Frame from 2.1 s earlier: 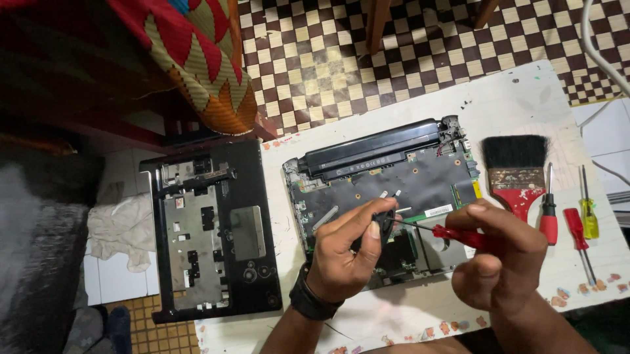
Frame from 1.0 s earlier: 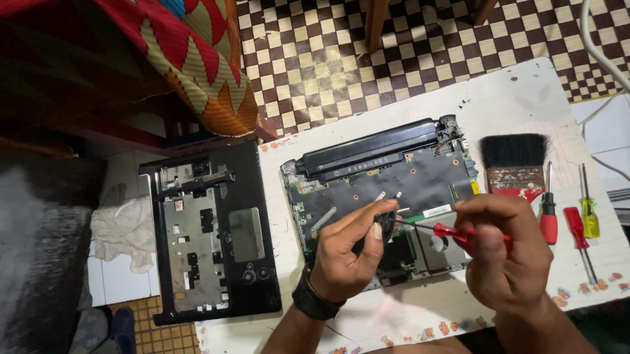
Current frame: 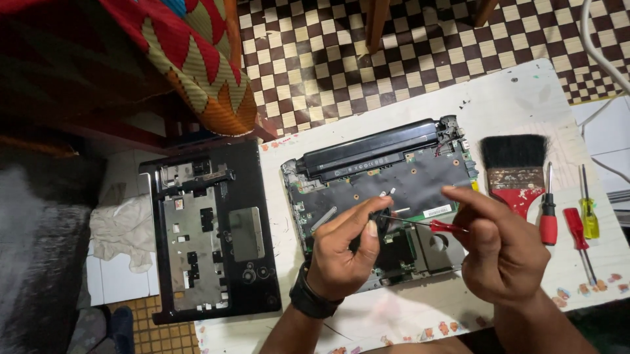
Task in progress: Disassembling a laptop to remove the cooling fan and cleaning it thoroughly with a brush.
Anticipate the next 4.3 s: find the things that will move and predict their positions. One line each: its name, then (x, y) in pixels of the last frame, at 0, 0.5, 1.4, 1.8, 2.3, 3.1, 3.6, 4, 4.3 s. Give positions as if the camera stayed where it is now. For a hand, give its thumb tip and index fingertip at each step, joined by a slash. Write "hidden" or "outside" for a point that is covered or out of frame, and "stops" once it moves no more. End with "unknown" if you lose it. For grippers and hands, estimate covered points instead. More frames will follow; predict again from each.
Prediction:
right hand: (476, 222)/(453, 191) (478, 225)/(482, 202) (464, 233)/(479, 214) (466, 226)/(484, 213) (470, 241)/(483, 206) (470, 228)/(471, 208) (467, 238)/(479, 212) (458, 227)/(482, 210) (485, 218)/(454, 209)

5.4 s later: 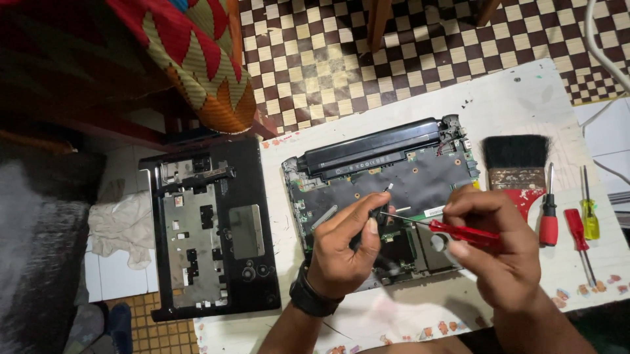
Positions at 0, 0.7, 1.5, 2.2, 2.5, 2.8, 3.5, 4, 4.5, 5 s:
right hand: (455, 252)/(453, 215) (473, 226)/(474, 206) (478, 223)/(462, 210) (455, 236)/(475, 214) (468, 228)/(475, 211) (476, 220)/(467, 209) (477, 231)/(479, 201) (469, 234)/(476, 209) (470, 223)/(471, 207) (497, 213)/(469, 209)

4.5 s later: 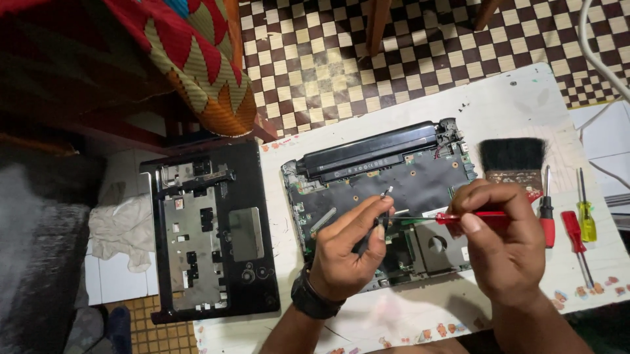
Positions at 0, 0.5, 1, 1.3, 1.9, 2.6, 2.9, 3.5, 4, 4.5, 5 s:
red-handled screwdriver: (450, 218) (450, 228) (451, 223) (451, 226) (450, 229) (452, 228) (451, 229) (458, 197) (428, 205) stops
black laptop cooling fan: (380, 223) (380, 223) (380, 223) (381, 223) (380, 223) (383, 223) (383, 224) (386, 222) (390, 226) stops
left hand: (379, 234)/(387, 201) (378, 234)/(386, 200) (378, 235)/(387, 201) (380, 234)/(389, 200) (379, 234)/(388, 201) (380, 232)/(391, 199) (385, 237)/(390, 199) (386, 235)/(391, 199) (391, 236)/(396, 202) (396, 237)/(402, 204) (395, 240)/(403, 211)
right hand: (469, 223)/(470, 206) (496, 213)/(468, 208) (487, 212)/(466, 205) (469, 238)/(475, 207) (466, 228)/(469, 214) (456, 237)/(461, 228) (455, 239)/(461, 230) (447, 225)/(437, 211) (402, 230)/(403, 213) (403, 233)/(404, 219) (400, 236)/(408, 224)

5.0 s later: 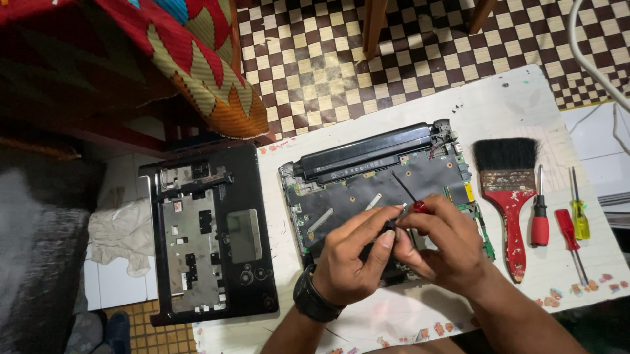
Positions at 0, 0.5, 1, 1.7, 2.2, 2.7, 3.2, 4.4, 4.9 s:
red-handled screwdriver: (419, 206) (426, 197) (468, 172) (501, 84) (501, 80) (507, 111) (449, 208) (425, 271) (424, 269)
black laptop cooling fan: (387, 228) (375, 223) (343, 214) (344, 210) (344, 209) (357, 207) (356, 213) (351, 236) (352, 235)
left hand: (390, 238)/(397, 209) (379, 232)/(385, 203) (348, 218)/(349, 187) (350, 213)/(351, 184) (352, 213)/(353, 184) (340, 208)/(354, 178) (336, 204)/(365, 179) (336, 227)/(365, 215) (340, 224)/(366, 214)
right hand: (395, 235)/(402, 223) (407, 228)/(411, 220) (442, 195)/(447, 194) (483, 111)/(490, 107) (484, 103)/(485, 102) (482, 141)/(477, 123) (452, 237)/(438, 220) (442, 281)/(428, 261) (439, 278)/(425, 258)

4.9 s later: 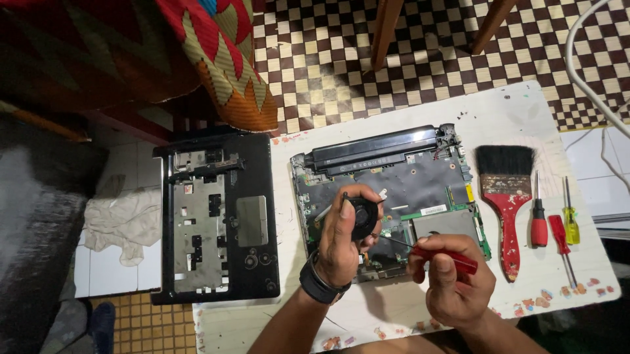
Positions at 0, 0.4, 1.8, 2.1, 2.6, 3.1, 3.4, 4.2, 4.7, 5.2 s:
red-handled screwdriver: (425, 254) (425, 252) (415, 247) (415, 245) (413, 243) (414, 238) (411, 242) stops
right hand: (440, 261)/(426, 245) (439, 259)/(426, 244) (425, 251)/(420, 231) (432, 248)/(418, 235) (427, 243)/(420, 235) (428, 239)/(417, 218) (429, 241)/(406, 237) (418, 246)/(413, 232) (426, 242)/(412, 237) (419, 260)/(419, 237)

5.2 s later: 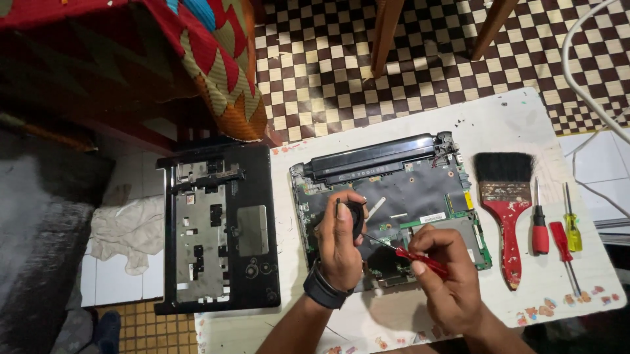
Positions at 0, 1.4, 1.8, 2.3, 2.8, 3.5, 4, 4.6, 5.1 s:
red-handled screwdriver: (407, 255) (403, 239) (424, 215) stops
black laptop cooling fan: (354, 218) (357, 216) (369, 217) (390, 219) (393, 222) (393, 224) stops
left hand: (341, 208)/(363, 201) (337, 199)/(365, 198) (353, 204)/(378, 202) (366, 211)/(390, 195) (384, 236)/(392, 213) (386, 238)/(391, 217) (387, 238)/(392, 219) (393, 234)/(396, 217) (389, 238)/(399, 217)
right hand: (417, 269)/(416, 246) (413, 254)/(419, 239) (432, 237)/(427, 222) (405, 238)/(409, 220) (407, 237)/(412, 221) (405, 236)/(409, 223) (404, 236)/(409, 223) (405, 237)/(411, 222) (409, 238)/(411, 223)

